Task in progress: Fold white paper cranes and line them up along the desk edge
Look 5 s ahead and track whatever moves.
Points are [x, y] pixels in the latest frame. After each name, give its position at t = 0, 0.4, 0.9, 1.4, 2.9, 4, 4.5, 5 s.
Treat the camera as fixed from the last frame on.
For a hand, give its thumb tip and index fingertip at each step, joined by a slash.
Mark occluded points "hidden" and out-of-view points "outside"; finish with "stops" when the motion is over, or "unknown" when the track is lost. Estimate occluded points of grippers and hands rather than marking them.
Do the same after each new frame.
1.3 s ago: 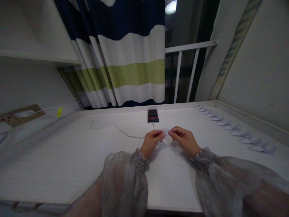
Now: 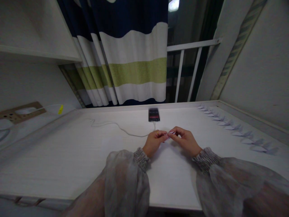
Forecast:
white paper crane: [170, 134] [170, 134] [169, 136] [166, 134] [169, 136] [168, 137] [168, 139] [167, 141]
right hand: [169, 134]/[169, 135] [169, 133]/[170, 138] [170, 131]/[172, 139] [168, 133]/[168, 131] [169, 134]/[170, 135] [171, 133]/[171, 133] [171, 135]/[172, 132] [173, 138]/[172, 136]

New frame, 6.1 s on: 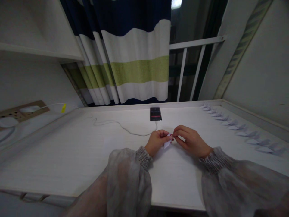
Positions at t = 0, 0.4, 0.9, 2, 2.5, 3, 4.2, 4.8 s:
white paper crane: [168, 140] [168, 137] [169, 138] [170, 132] [170, 134] [170, 134] [171, 136] [170, 140]
left hand: [175, 137]/[172, 137] [174, 136]/[171, 138] [174, 135]/[172, 136] [170, 133]/[171, 132] [171, 134]/[172, 135] [171, 135]/[173, 135] [175, 136]/[169, 134] [175, 135]/[169, 133]
right hand: [175, 136]/[173, 138] [174, 136]/[172, 136] [174, 135]/[173, 136] [172, 134]/[172, 133] [173, 134]/[173, 136] [172, 134]/[172, 134] [173, 133]/[173, 136] [175, 130]/[174, 135]

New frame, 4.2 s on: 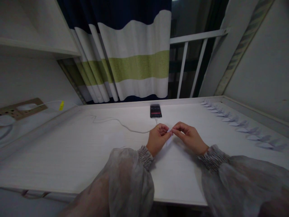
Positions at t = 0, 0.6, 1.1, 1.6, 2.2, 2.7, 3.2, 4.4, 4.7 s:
white paper crane: [170, 133] [169, 136] [170, 136] [169, 136] [170, 138] [170, 141] [169, 137] stops
right hand: [172, 130]/[172, 133] [174, 127]/[173, 132] [173, 128]/[174, 133] [175, 130]/[172, 130] [177, 131]/[171, 131] [178, 135]/[171, 135] [175, 129]/[173, 133] [172, 130]/[171, 132] [172, 132]/[172, 135]

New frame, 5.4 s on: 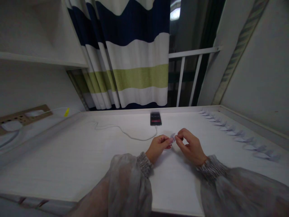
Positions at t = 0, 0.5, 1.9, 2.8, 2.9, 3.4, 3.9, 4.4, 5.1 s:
white paper crane: [173, 138] [169, 139] [172, 144] [173, 144] [173, 145] [172, 142] [172, 136] [172, 139] [172, 142]
left hand: [174, 139]/[171, 142] [170, 139]/[167, 143] [171, 140]/[168, 149] [170, 141]/[167, 149] [170, 141]/[168, 149] [170, 138]/[169, 146] [173, 138]/[171, 143] [173, 141]/[168, 136] [174, 141]/[170, 139]
right hand: [176, 137]/[178, 142] [182, 129]/[175, 129] [172, 138]/[176, 149] [175, 139]/[179, 149] [174, 139]/[179, 149] [173, 135]/[179, 148] [178, 136]/[174, 126] [176, 139]/[170, 134] [176, 138]/[172, 136]

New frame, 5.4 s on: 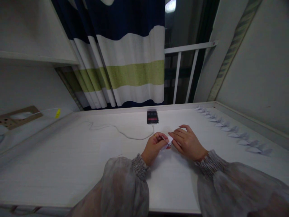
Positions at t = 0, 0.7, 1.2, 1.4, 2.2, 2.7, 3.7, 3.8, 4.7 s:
white paper crane: [168, 141] [169, 141] [169, 140] [169, 140] [160, 133] [170, 136] [168, 140] [167, 140] [166, 142]
left hand: [171, 140]/[167, 139] [170, 140]/[168, 140] [169, 139]/[167, 139] [169, 139]/[167, 140] [162, 133]/[161, 133] [156, 130]/[155, 127] [168, 140]/[166, 138] stops
right hand: [172, 139]/[167, 136] [173, 136]/[172, 138] [173, 136]/[169, 137] [173, 137]/[168, 137] [171, 133]/[169, 136] [170, 135]/[171, 141] [173, 135]/[170, 134] [175, 137]/[170, 131] [170, 140]/[165, 135]

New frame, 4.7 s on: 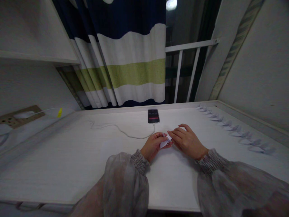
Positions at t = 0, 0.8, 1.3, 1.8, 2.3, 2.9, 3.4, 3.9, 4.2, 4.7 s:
white paper crane: [167, 141] [167, 142] [167, 141] [168, 141] [168, 141] [168, 141] [167, 138] [169, 137] stops
left hand: [169, 138]/[167, 137] [169, 140]/[167, 138] [169, 140]/[170, 139] [169, 141]/[170, 139] [169, 140]/[170, 139] [169, 140]/[170, 139] [168, 136]/[166, 136] [171, 138]/[167, 137] [174, 144]/[172, 143] [171, 139]/[171, 143]
right hand: [171, 139]/[166, 134] [172, 139]/[169, 138] [172, 137]/[172, 139] [174, 138]/[170, 137] [174, 137]/[172, 139] [174, 136]/[169, 137] [174, 136]/[171, 133] [172, 136]/[174, 138] stops

